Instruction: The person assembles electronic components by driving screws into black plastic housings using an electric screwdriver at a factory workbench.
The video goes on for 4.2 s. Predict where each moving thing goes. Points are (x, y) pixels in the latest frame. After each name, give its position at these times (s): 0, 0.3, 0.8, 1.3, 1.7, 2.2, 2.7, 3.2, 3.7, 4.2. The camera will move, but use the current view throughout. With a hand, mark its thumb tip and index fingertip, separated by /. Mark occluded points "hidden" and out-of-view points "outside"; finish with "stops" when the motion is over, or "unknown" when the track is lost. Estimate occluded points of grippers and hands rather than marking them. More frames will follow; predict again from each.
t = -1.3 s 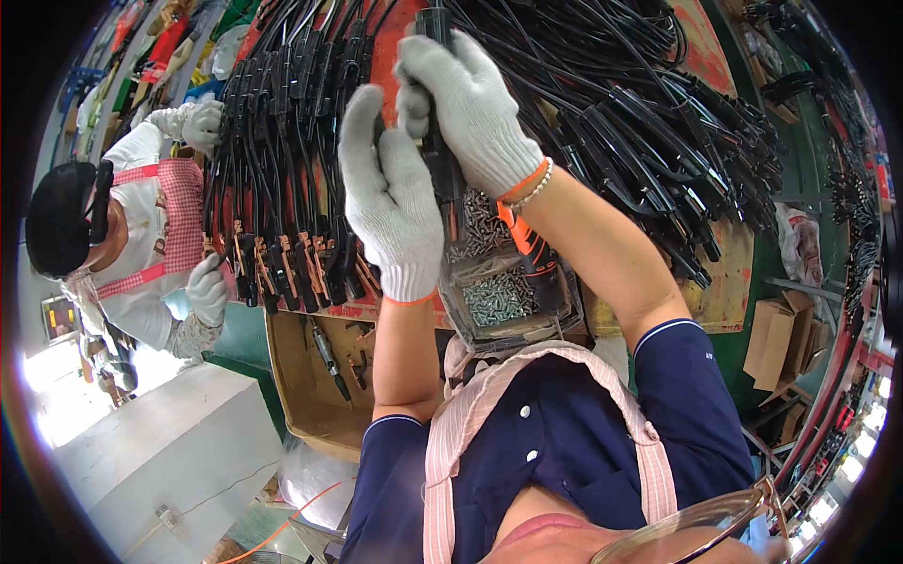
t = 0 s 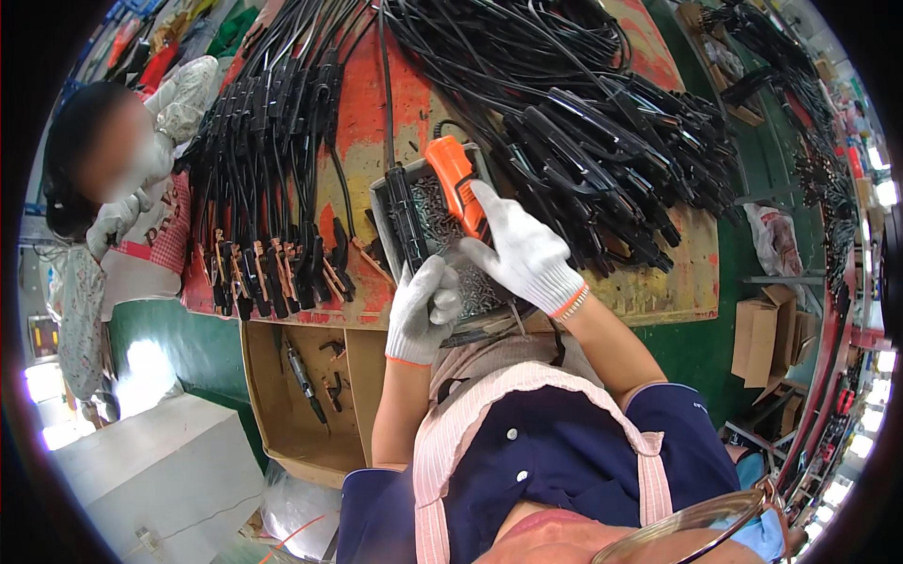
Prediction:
orange and black electric screwdriver: (457, 186) (458, 189) (670, 261) (602, 245) (606, 242) (594, 244) (615, 251) (622, 244) stops
left hand: (431, 263)/(436, 255) (415, 258)/(431, 250) (430, 265)/(439, 256) (442, 269)/(438, 243) (443, 270)/(435, 245) (443, 271)/(437, 239) (435, 259)/(439, 253) (413, 253)/(437, 259) stops
right hand: (471, 247)/(484, 186) (467, 244)/(486, 170) (687, 277)/(738, 179) (577, 237)/(636, 172) (586, 232)/(630, 170) (570, 233)/(611, 179) (597, 240)/(680, 187) (612, 233)/(627, 185) (602, 228)/(621, 184) (610, 231)/(637, 177)

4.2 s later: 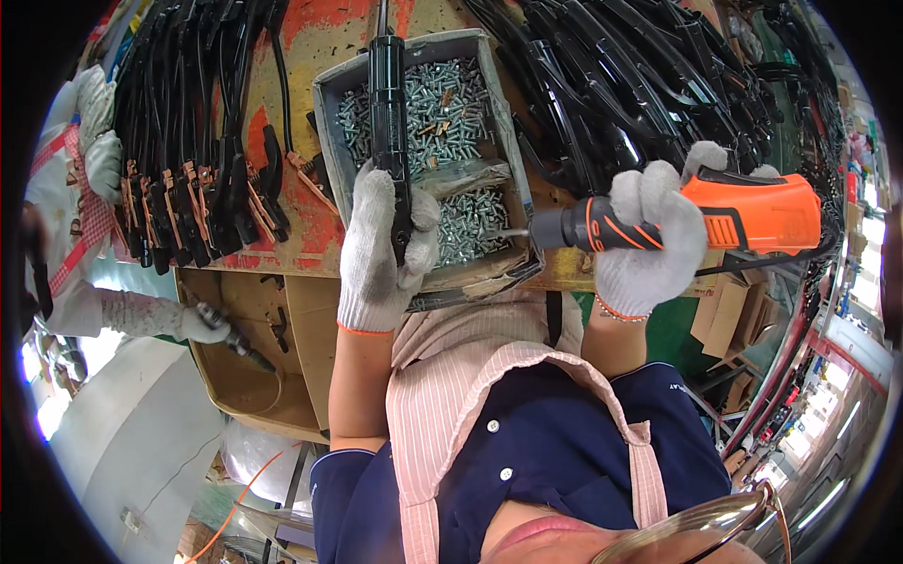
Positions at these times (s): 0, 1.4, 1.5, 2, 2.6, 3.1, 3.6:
orange and black electric screwdriver: (684, 221) (696, 232) (703, 225) (700, 237) (663, 245) (623, 297) (652, 255)
left hand: (376, 177)/(404, 172) (383, 179)/(408, 176) (375, 179)/(408, 175) (357, 164)/(411, 160) (352, 167)/(416, 162) (365, 167)/(421, 166) (365, 168)/(419, 163)
right hand: (684, 207)/(721, 143) (674, 211)/(767, 169) (703, 211)/(786, 181) (752, 221)/(808, 172) (675, 235)/(774, 140) (546, 241)/(817, 199) (550, 229)/(704, 129)

